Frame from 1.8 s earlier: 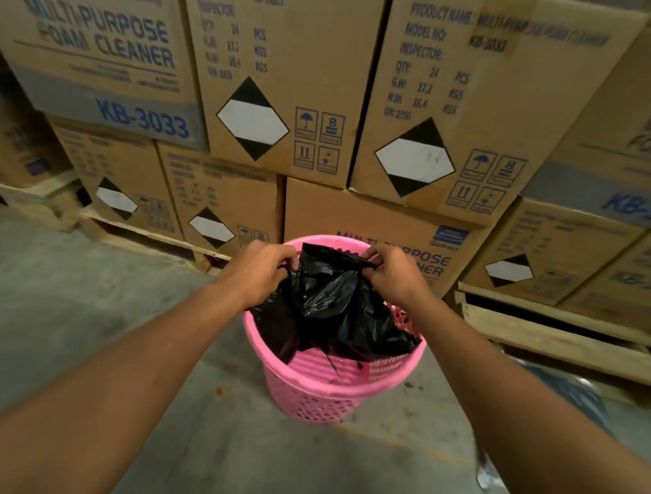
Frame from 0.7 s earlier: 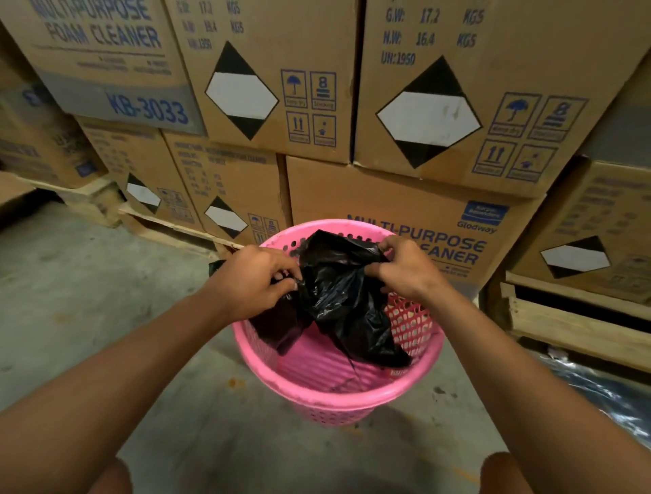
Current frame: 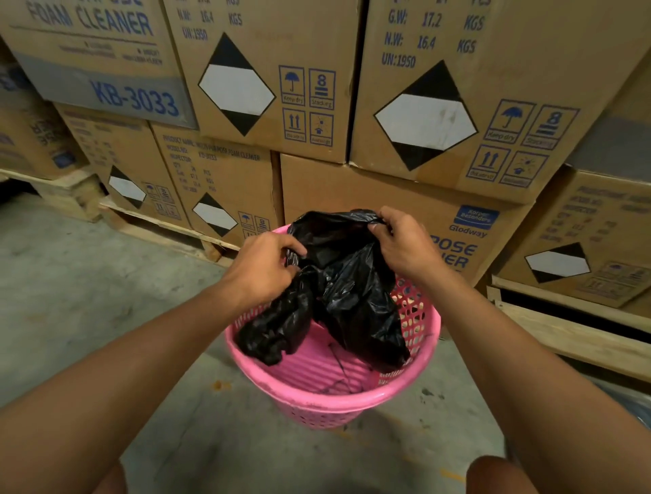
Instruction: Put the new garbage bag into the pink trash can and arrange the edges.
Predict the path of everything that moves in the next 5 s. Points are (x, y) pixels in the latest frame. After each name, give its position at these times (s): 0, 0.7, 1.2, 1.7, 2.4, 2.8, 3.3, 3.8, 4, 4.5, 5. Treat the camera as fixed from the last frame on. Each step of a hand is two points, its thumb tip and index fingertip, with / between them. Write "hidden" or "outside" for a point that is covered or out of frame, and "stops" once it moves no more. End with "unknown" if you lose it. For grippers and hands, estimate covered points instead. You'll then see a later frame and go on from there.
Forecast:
black garbage bag: (331, 285) (316, 279) (328, 278) (329, 282) (325, 285) (323, 282) (322, 283) (327, 285) stops
left hand: (297, 267)/(306, 253) (270, 237)/(288, 220) (272, 228)/(293, 203) (282, 236)/(295, 224) (282, 245)/(285, 246) (277, 239)/(272, 203) (281, 244)/(288, 235) (298, 244)/(305, 223) (295, 250)/(302, 237) (296, 241)/(296, 238) (277, 250)/(294, 213)
right hand: (372, 223)/(377, 233) (372, 235)/(389, 226) (365, 236)/(360, 211) (370, 240)/(371, 224) (382, 250)/(384, 234) (386, 249)/(402, 240) (378, 247)/(384, 240) (365, 243)/(377, 234) (371, 249)/(383, 241) (366, 247)/(373, 238) (389, 266)/(383, 228)

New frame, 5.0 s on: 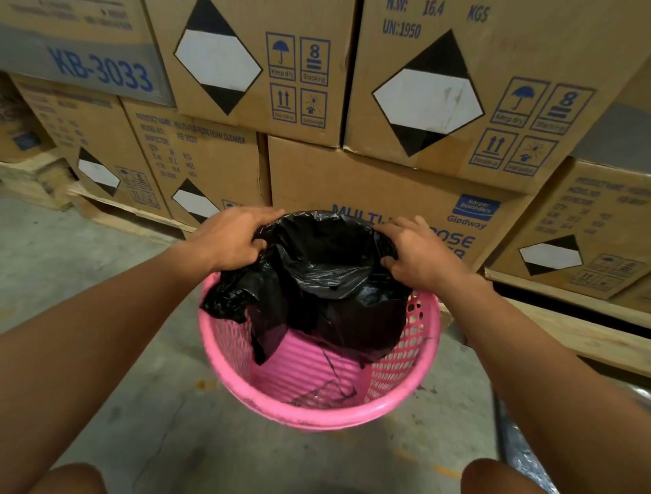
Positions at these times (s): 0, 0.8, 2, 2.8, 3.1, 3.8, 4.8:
black garbage bag: (315, 282) (319, 281) (323, 286) (315, 294) (310, 293) (313, 299) (312, 285)
left hand: (265, 242)/(283, 201) (233, 239)/(255, 234) (251, 270)/(262, 264) (240, 293)/(268, 285) (235, 291)/(250, 278) (228, 290)/(239, 301) (229, 247)/(243, 237)
right hand: (385, 259)/(378, 218) (393, 262)/(397, 238) (403, 283)/(398, 279) (324, 238)/(325, 213) (317, 235)/(323, 209) (304, 230)/(308, 208) (309, 232)/(318, 202)

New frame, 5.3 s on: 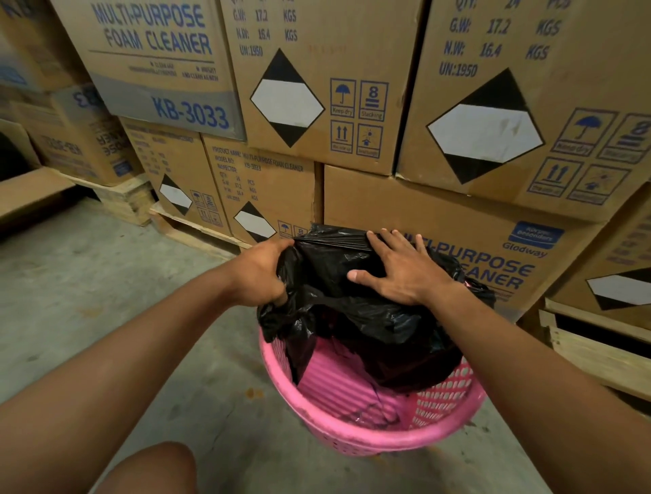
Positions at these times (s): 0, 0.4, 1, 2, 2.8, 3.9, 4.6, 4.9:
black garbage bag: (361, 306) (363, 307) (352, 312) (351, 316) (356, 318) (354, 322) (356, 325) (361, 323)
left hand: (279, 308)/(293, 247) (282, 307)/(290, 248) (282, 336)/(285, 267) (267, 328)/(274, 291) (296, 360)/(274, 301) (297, 328)/(277, 262) (344, 380)/(268, 309) (366, 409)/(262, 315)
right hand: (351, 272)/(369, 230) (352, 274)/(369, 230) (356, 273)/(369, 229) (363, 256)/(375, 226) (362, 256)/(368, 234) (309, 274)/(308, 242) (398, 283)/(396, 237) (410, 287)/(412, 244)

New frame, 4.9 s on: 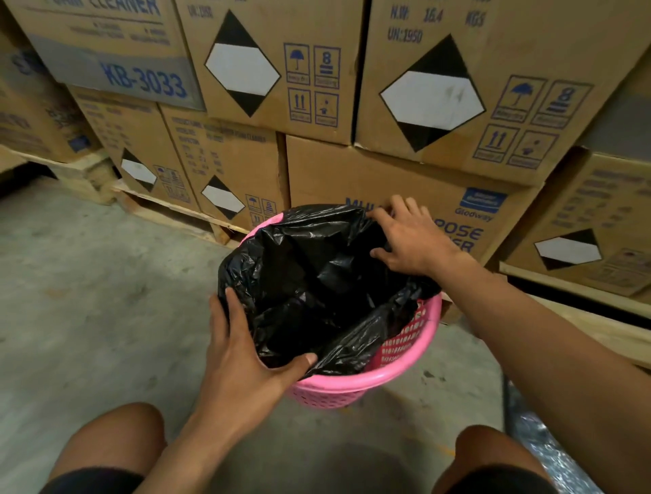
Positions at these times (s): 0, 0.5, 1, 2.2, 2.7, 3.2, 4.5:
black garbage bag: (320, 285) (327, 288) (323, 289) (327, 290) (328, 290) (338, 302) (327, 307)
left hand: (319, 357)/(223, 280) (320, 354)/(286, 276) (345, 389)/(364, 373) (375, 389)/(386, 357) (357, 400)/(394, 366) (277, 280)/(265, 249) (214, 265)/(223, 266)
right hand: (370, 253)/(372, 212) (388, 301)/(405, 231) (409, 310)/(403, 286) (429, 296)/(431, 264) (435, 262)/(436, 238) (388, 233)/(403, 207) (292, 210)/(292, 210)

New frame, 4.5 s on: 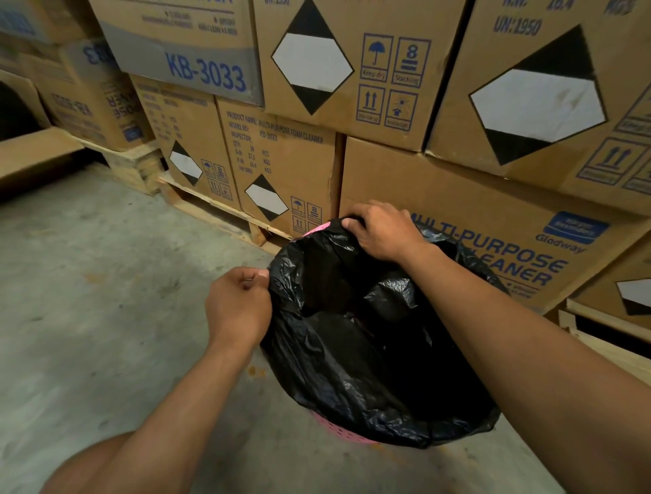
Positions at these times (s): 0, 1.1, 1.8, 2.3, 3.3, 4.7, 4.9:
black garbage bag: (376, 331) (378, 334) (384, 335) (398, 319) (393, 322) (393, 325) (389, 326)
left hand: (259, 271)/(268, 273) (270, 256)/(267, 264) (293, 278)/(279, 247) (297, 281)/(279, 247) (328, 334)/(317, 285) (322, 310)/(283, 259) (319, 314)/(281, 260)
right hand: (345, 218)/(344, 218) (327, 215)/(338, 229) (317, 226)/(322, 201) (290, 364)/(292, 330) (385, 473)/(407, 423) (454, 283)/(459, 239) (389, 287)/(373, 255)

